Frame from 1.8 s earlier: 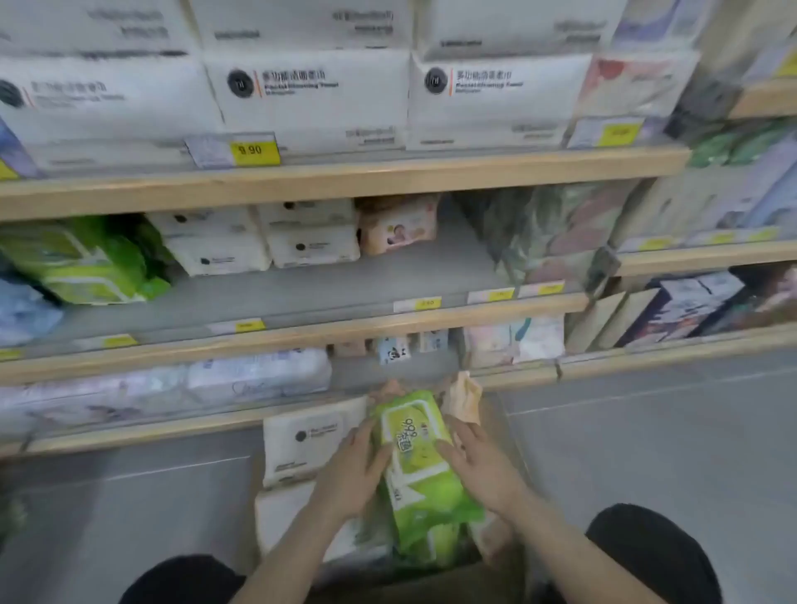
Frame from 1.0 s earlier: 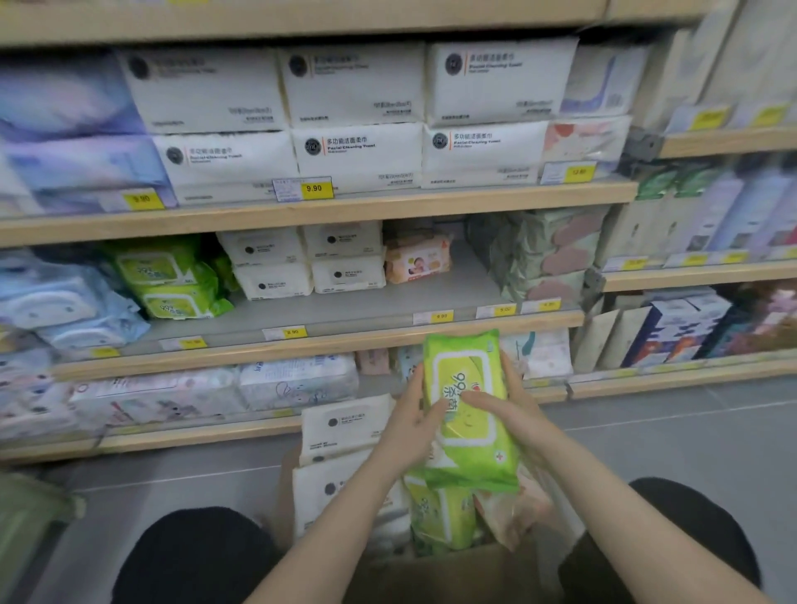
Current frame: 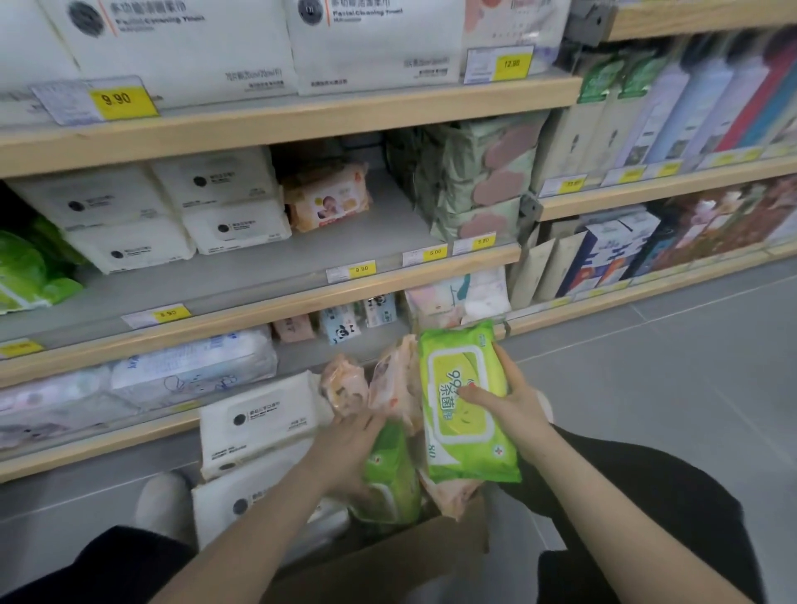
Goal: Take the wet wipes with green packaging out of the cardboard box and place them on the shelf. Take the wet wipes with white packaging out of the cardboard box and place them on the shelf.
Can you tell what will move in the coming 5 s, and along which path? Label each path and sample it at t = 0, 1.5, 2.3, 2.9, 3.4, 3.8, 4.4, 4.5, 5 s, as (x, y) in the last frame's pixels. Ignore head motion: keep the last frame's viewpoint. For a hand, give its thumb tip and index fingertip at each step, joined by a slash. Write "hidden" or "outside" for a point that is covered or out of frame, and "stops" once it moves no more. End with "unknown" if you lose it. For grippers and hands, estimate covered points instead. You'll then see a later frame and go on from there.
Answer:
green wet wipes pack: (466, 403) (36, 278) outside outside stops
green wet wipes pack: (389, 476) outside outside outside outside outside outside stops
left hand: (376, 499)/(387, 413) outside outside outside outside outside (74, 277)/(59, 272) (155, 291)/(137, 278) (250, 483)/(232, 450)
right hand: (460, 394)/(488, 345) (46, 293)/outside outside outside/(12, 365) outside outside (186, 302)/(189, 267) (233, 321)/(234, 284) (328, 454)/(328, 417)

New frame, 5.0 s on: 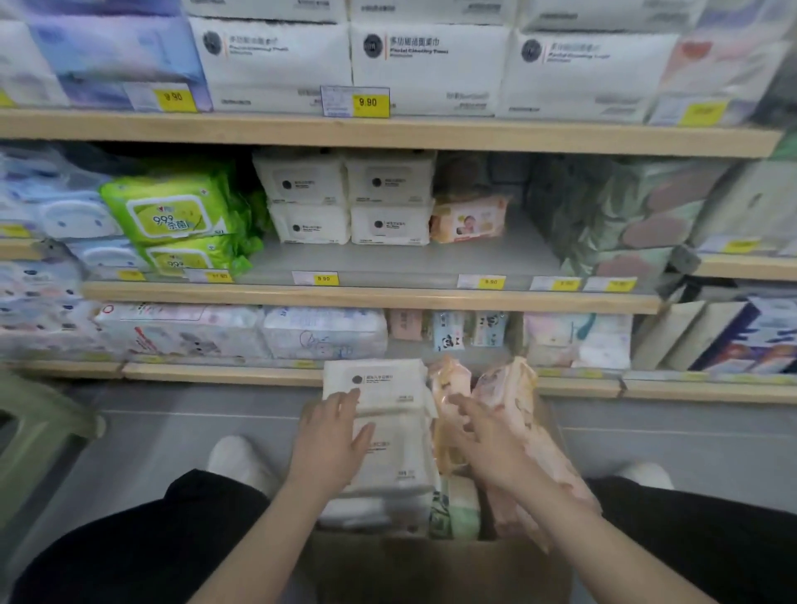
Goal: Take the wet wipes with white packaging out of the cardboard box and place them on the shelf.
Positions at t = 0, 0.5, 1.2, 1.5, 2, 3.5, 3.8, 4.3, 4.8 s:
white wet wipes pack: (386, 455) (377, 462) (395, 440) (415, 405) (501, 358) (309, 240) (296, 235) stops
white wet wipes pack: (376, 384) (376, 384) (376, 384) (376, 384) (382, 389) (219, 311) (210, 326) (264, 309) (349, 289)
left hand: (372, 423)/(355, 397) (348, 445)/(312, 402) (378, 450)/(357, 410) (412, 418)/(384, 362) (385, 426)/(396, 357) (229, 335)/(218, 270) (224, 348)/(217, 285) (265, 341)/(259, 273) (325, 283)/(317, 277)
right hand: (443, 423)/(445, 394) (392, 452)/(418, 416) (422, 440)/(436, 386) (438, 441)/(440, 352) (511, 376)/(509, 305) (318, 251)/(301, 218) (312, 245)/(293, 214) (274, 292)/(297, 257) (369, 291)/(380, 249)

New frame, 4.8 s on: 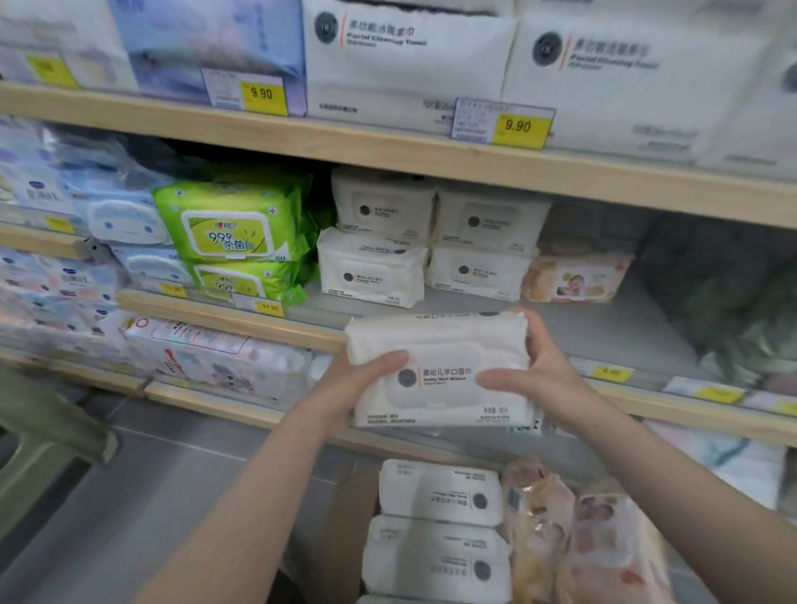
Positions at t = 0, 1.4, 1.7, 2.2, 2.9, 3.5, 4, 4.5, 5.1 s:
white wet wipes pack: (442, 371) (477, 284) stops
white wet wipes pack: outside outside outside outside outside outside (656, 590) (657, 593) (593, 514)
white wet wipes pack: (436, 560) (436, 560) (436, 560) (436, 560) (436, 560) (436, 560) (433, 565) (436, 582) (324, 454)
left hand: (418, 367)/(398, 344) (410, 345)/(381, 316) (425, 433)/(416, 390) outside outside (425, 567)/(423, 523) outside/(451, 535) outside/(475, 533) (345, 508)/(358, 404)
right hand: (477, 387)/(493, 323) (469, 293)/(466, 256) (485, 389)/(483, 349) outside/(465, 592) outside outside/(549, 554) outside/(698, 562) outside/(684, 572) (590, 548)/(625, 498)

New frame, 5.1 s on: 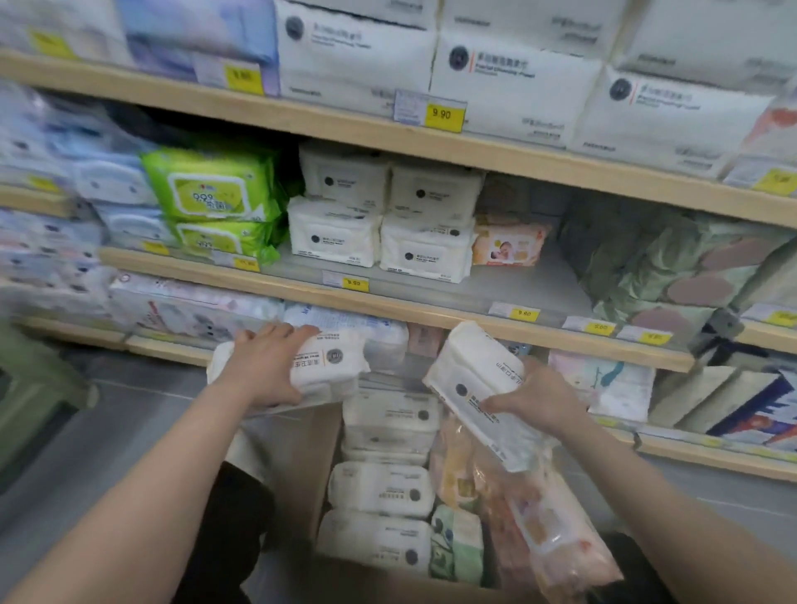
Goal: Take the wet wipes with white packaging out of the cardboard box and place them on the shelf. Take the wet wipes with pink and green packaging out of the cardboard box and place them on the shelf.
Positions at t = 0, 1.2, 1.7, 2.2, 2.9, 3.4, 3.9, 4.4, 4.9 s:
white wet wipes pack: (488, 394) (313, 241) stops
white wet wipes pack: (293, 365) (219, 339) (284, 331) (375, 295) (397, 318) (424, 249) (411, 261) stops
left hand: (310, 396)/(318, 326) (229, 358)/(230, 301) (290, 355)/(295, 292) (354, 285)/(300, 235) (383, 294)/(368, 273) (353, 265)/(354, 232) (355, 271)/(353, 234) (426, 357)/(430, 324) (534, 460)/(516, 427)
right hand: (480, 407)/(508, 379) (309, 255)/(305, 218) (310, 351)/(306, 279) (403, 310)/(415, 268) (396, 340)/(392, 266) (418, 270)/(409, 217) (402, 280)/(397, 233) (475, 344)/(461, 307) (567, 498)/(548, 454)

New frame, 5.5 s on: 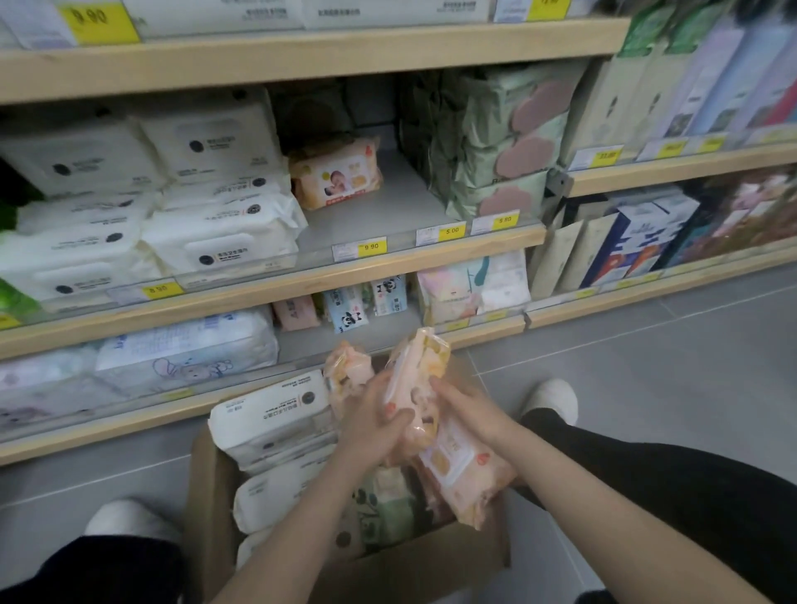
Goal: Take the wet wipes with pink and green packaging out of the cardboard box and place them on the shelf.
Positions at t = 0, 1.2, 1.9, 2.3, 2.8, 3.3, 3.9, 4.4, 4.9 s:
pink baby wipes pack: (415, 389) (553, 407) (498, 314) (375, 206) (351, 198) (333, 198) (312, 194) stops
pink baby wipes pack: (461, 467) (463, 449) (348, 346) (229, 285) (205, 277) (203, 278) (290, 284) (300, 297) (324, 243)
left hand: (412, 409)/(397, 365) (433, 450)/(483, 416) (336, 381)/(357, 313) (230, 332)/(220, 254) (216, 316)/(215, 247) (220, 315)/(215, 246) (310, 321)/(268, 229) (267, 270)/(263, 268) (250, 212)/(256, 203)
right hand: (423, 380)/(421, 387) (547, 405)/(565, 385) (493, 332)/(507, 279) (380, 236)/(382, 176) (341, 217)/(325, 171) (312, 219)/(297, 170) (315, 292)/(316, 248) (337, 306)/(335, 254) (344, 274)/(320, 200)

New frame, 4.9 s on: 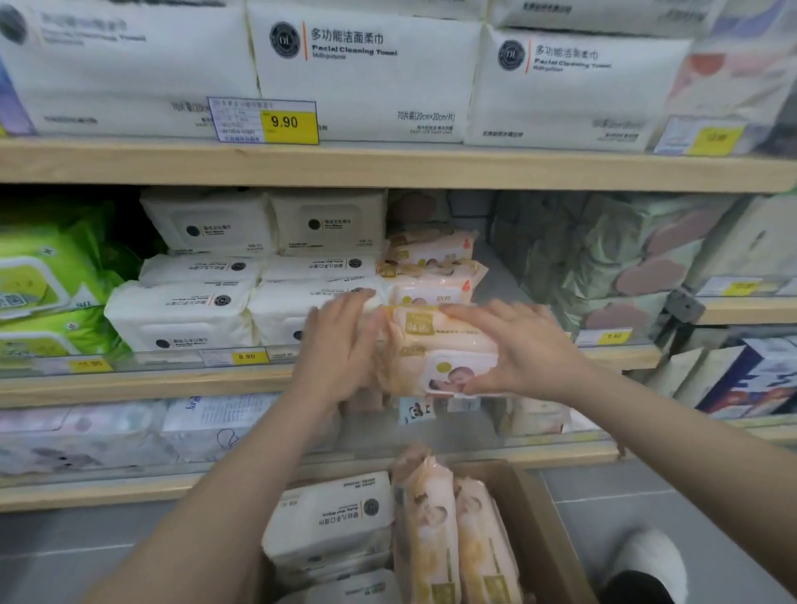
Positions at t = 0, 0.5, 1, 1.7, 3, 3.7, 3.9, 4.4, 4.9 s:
pink baby wipes pack: (432, 284) (432, 284) (432, 284) (445, 266) (433, 277) stops
pink baby wipes pack: (448, 352) (426, 305) (431, 306) (448, 311) (438, 318) stops
pink baby wipes pack: (430, 529) (430, 529) (430, 529) (430, 529) (426, 528) (453, 524) (451, 488) (426, 499) (473, 495)
left hand: (378, 309)/(374, 294) (356, 304)/(352, 281) (395, 297)/(367, 273) (446, 274)/(429, 257) (362, 538)/(357, 482) (391, 507)/(371, 459) (450, 551)/(414, 425) (433, 562)/(412, 467) (465, 531)/(424, 446)
right hand: (458, 386)/(444, 302) (431, 323)/(417, 276) (426, 300)/(418, 278) (469, 264)/(458, 283) (411, 508)/(433, 462) (435, 528)/(459, 455) (457, 564)/(473, 458) (483, 542)/(480, 509) (488, 524)/(494, 444)

